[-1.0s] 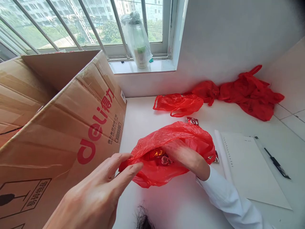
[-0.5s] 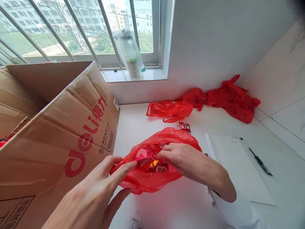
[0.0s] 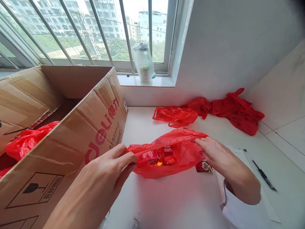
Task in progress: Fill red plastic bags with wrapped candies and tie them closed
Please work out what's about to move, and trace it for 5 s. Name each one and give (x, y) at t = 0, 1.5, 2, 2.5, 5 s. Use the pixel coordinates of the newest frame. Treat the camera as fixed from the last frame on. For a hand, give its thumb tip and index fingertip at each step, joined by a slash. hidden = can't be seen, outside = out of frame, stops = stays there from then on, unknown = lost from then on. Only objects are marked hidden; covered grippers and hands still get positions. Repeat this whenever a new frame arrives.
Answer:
red plastic bag of candies: (167, 155) (175, 156) (174, 156) (179, 160) (191, 171)
right hand: (205, 149)/(195, 149) (225, 180)/(217, 160) (234, 162)/(230, 165) (247, 136)/(246, 136) (236, 139)/(245, 128)

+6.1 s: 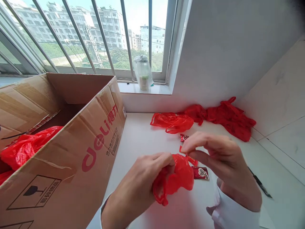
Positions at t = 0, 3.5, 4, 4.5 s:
red plastic bag of candies: (176, 175) hidden hidden (81, 106)
red plastic bag of candies: hidden (234, 119) (231, 121) (218, 119)
right hand: (189, 154)/(183, 158) (231, 118)/(237, 116) (237, 114)/(241, 113) (226, 115)/(222, 113)

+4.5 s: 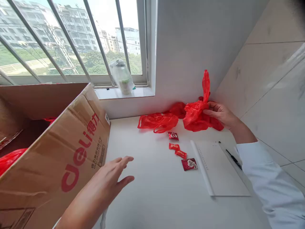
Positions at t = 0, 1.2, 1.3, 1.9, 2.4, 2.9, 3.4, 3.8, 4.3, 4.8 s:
red plastic bag of candies: (196, 115) (148, 162) (149, 166) (151, 163) (152, 166) (152, 166) (152, 166) (151, 160) (155, 166) (144, 154)
left hand: (130, 176)/(131, 163) (147, 155)/(146, 155) (148, 159)/(147, 158) (141, 159)/(145, 156) (149, 162)/(148, 160) (140, 162)/(141, 155) (151, 155)/(150, 159) (144, 146)/(140, 149) (151, 158)/(141, 163) (117, 135)/(119, 138)
right hand: (202, 111)/(199, 109) (154, 155)/(152, 152) (153, 156)/(151, 157) (157, 148)/(156, 150) (156, 156)/(159, 159) (167, 157)/(170, 158) (154, 158)/(161, 159) (160, 147)/(159, 145) (154, 156)/(150, 150) (167, 141)/(165, 142)

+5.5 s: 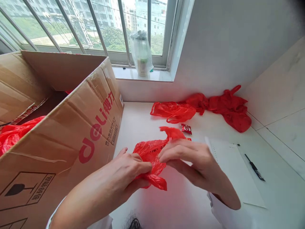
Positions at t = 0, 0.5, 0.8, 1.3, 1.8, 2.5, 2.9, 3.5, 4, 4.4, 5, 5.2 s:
red plastic bag of candies: (153, 158) (158, 154) (166, 153) (165, 152) (163, 157) (159, 160) (161, 157) (156, 157) (157, 157) (156, 157) (165, 156) (165, 157)
left hand: (152, 178)/(155, 190) (130, 164)/(118, 172) (150, 165)/(152, 162) (145, 152)/(148, 155) (158, 168)/(157, 158) (141, 153)/(143, 156) (139, 155)/(142, 162) (144, 151)/(143, 155) (134, 154)/(142, 159) (139, 153)/(144, 158) (141, 157)/(149, 157) (143, 159)/(149, 156)
right hand: (170, 163)/(159, 169) (179, 163)/(174, 142) (179, 165)/(174, 147) (183, 166)/(179, 152) (175, 171)/(169, 157) (172, 178)/(179, 179) (174, 161)/(190, 170) (162, 152)/(159, 150) (167, 146)/(165, 150) (165, 154)/(165, 152) (182, 156)/(186, 157) (183, 158)/(182, 157)

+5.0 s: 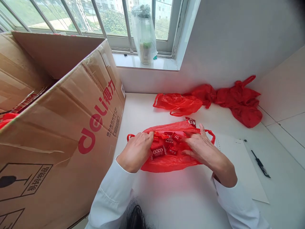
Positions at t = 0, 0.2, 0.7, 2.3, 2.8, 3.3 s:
red plastic bag of candies: (167, 148) (167, 150) (161, 150) (147, 153) (151, 151) hidden
small bright red wrapped candy: hidden hidden hidden (149, 145) (203, 131) (207, 133)
left hand: (142, 149)/(150, 149) (144, 152)/(150, 148) (141, 150)/(150, 141) unknown
right hand: (184, 149)/(188, 150) (185, 151)/(185, 150) (174, 142)/(163, 138) (163, 142)/(156, 144) (211, 132)/(206, 127) (207, 157)/(208, 157)

